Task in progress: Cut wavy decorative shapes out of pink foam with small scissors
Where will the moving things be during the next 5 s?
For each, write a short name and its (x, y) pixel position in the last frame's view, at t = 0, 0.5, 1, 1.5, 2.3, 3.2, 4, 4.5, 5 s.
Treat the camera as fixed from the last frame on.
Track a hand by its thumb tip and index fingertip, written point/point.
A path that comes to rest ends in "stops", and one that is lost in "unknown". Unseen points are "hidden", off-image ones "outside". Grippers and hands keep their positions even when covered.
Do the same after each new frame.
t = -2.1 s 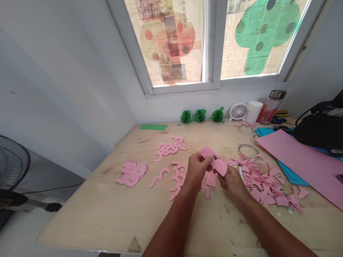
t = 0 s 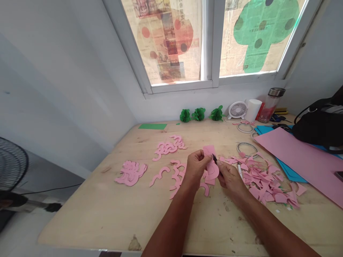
small pink foam piece: (211, 162) (210, 162) (209, 162) (209, 163) (208, 164) (209, 165) (210, 166) (216, 169) (217, 169)
right hand: (217, 161)/(221, 175) (217, 161)/(221, 175) (217, 162)/(214, 172) (218, 161)/(214, 172) (217, 161)/(214, 172) (217, 162)/(217, 174) (218, 161)/(220, 174) (218, 161)/(214, 168) (218, 161)/(214, 169)

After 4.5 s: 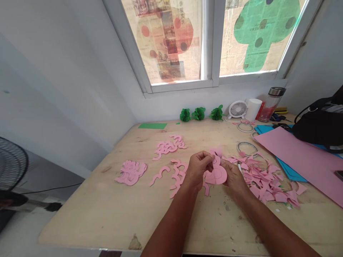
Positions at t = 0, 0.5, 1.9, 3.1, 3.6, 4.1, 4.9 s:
small dark scissors: (219, 156) (218, 157) (217, 158) (217, 161) (216, 163) (215, 163) (221, 164)
small pink foam piece: (216, 168) (217, 168) (215, 169) (211, 171) (208, 171) (205, 172) (207, 164)
left hand: (216, 157)/(213, 162) (216, 157)/(213, 162) (215, 155)/(213, 160) (215, 157)/(212, 161) (214, 156)/(211, 162) (213, 159)/(210, 164) (207, 151)/(205, 155)
right hand: (219, 160)/(214, 168) (218, 160)/(214, 168) (217, 161)/(216, 171) (218, 160)/(222, 175) (218, 160)/(215, 172) (216, 161)/(214, 173) (221, 158)/(215, 166)

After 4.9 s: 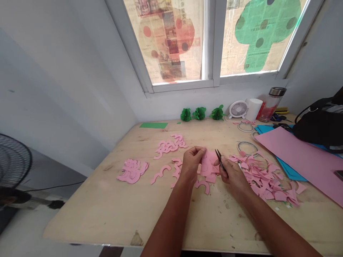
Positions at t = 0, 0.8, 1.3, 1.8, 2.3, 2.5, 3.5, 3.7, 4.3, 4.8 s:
small dark scissors: (221, 163) (235, 156) (223, 163) stops
small pink foam piece: (208, 163) (217, 162) (207, 150) (208, 150) stops
left hand: (208, 150)/(206, 154) (214, 153)/(212, 156) (206, 148)/(206, 150) (209, 150)/(208, 152) stops
right hand: (221, 157)/(216, 165) (224, 156)/(226, 159) (224, 156)/(219, 166) (220, 159)/(216, 169) stops

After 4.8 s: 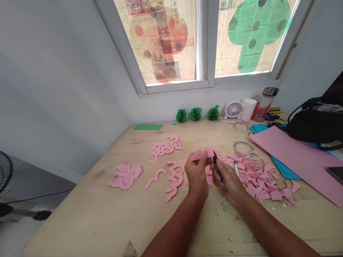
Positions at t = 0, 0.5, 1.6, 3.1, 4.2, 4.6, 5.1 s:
small dark scissors: (217, 166) (216, 166) (215, 163) (211, 164) stops
left hand: (206, 153)/(206, 156) (206, 153)/(207, 156) (203, 151)/(205, 154) (201, 150)/(198, 158) stops

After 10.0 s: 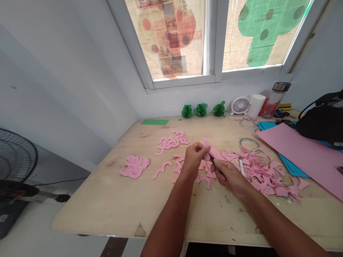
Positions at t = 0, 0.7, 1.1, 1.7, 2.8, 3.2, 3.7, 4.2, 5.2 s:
small dark scissors: (213, 162) (214, 163) (213, 162) (213, 162) (213, 160) (223, 159) (228, 156) (237, 152) (219, 159)
small pink foam piece: (211, 151) (211, 151) (211, 151) (212, 151) (209, 150) (210, 151) (216, 152) (223, 158) (213, 149)
left hand: (211, 147)/(207, 154) (211, 147)/(206, 154) (211, 147)/(207, 154) (212, 148)/(208, 154) (207, 144)/(204, 152) (209, 144)/(205, 150) (217, 148)/(214, 153) (222, 155)/(219, 158) (212, 150)/(210, 153)
right hand: (215, 159)/(213, 171) (215, 159)/(212, 171) (214, 160)/(212, 171) (214, 160)/(212, 171) (214, 160)/(213, 171) (214, 160)/(215, 163) (219, 155)/(219, 159) (227, 151)/(229, 156) (220, 155)/(215, 165)

